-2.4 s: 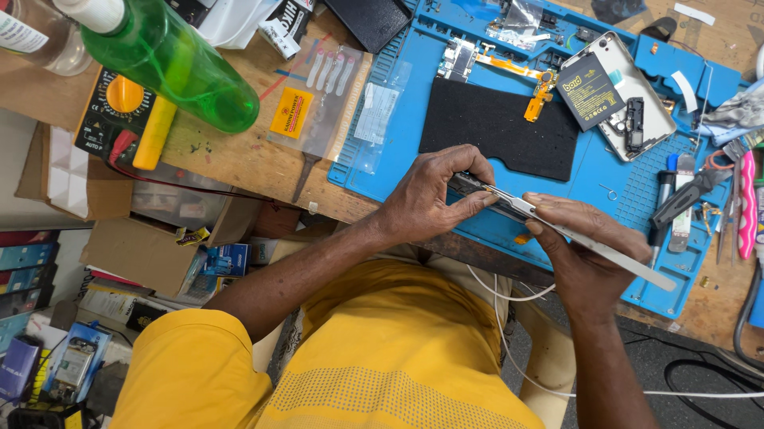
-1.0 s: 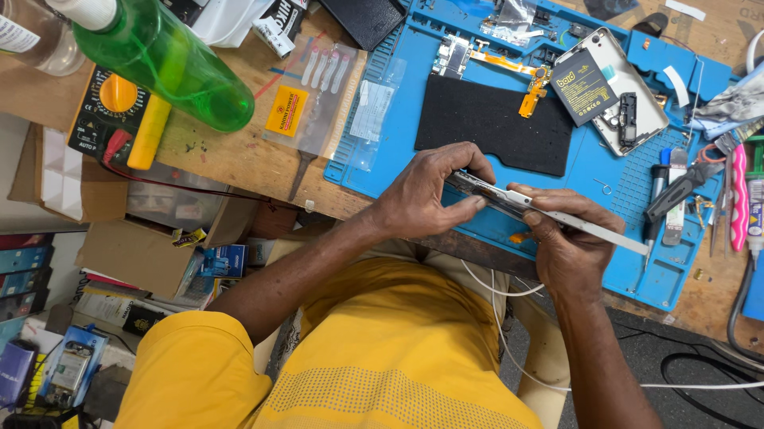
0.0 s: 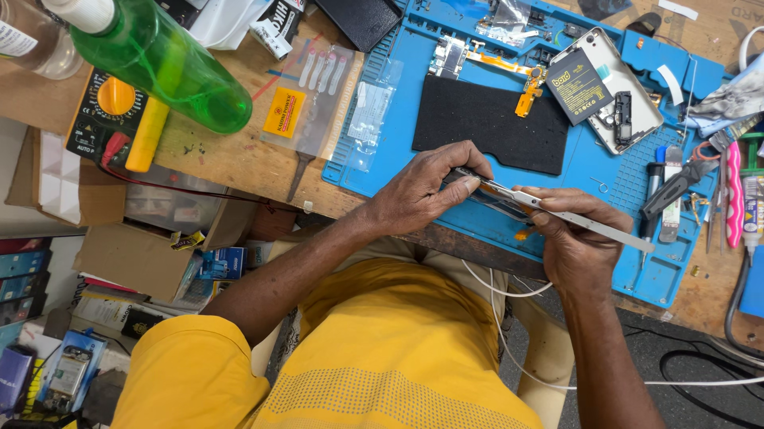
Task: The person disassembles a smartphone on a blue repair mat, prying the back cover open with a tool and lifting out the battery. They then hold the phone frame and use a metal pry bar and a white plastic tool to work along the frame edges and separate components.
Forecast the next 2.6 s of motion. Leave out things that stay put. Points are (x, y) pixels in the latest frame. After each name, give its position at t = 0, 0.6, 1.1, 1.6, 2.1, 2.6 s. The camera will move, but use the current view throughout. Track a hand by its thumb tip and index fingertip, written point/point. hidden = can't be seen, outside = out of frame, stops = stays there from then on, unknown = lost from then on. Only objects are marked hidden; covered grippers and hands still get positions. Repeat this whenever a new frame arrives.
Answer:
black smartphone frame: (494, 198) (494, 196) (499, 201) (507, 203) stops
long metal blade tool: (569, 217) (569, 233) (568, 234) (648, 221) (639, 202) hidden
right hand: (536, 218)/(546, 208) (531, 223)/(535, 218) (529, 232)/(536, 221) (628, 209)/(620, 196) (609, 178)/(593, 170) (584, 168)/(572, 161)

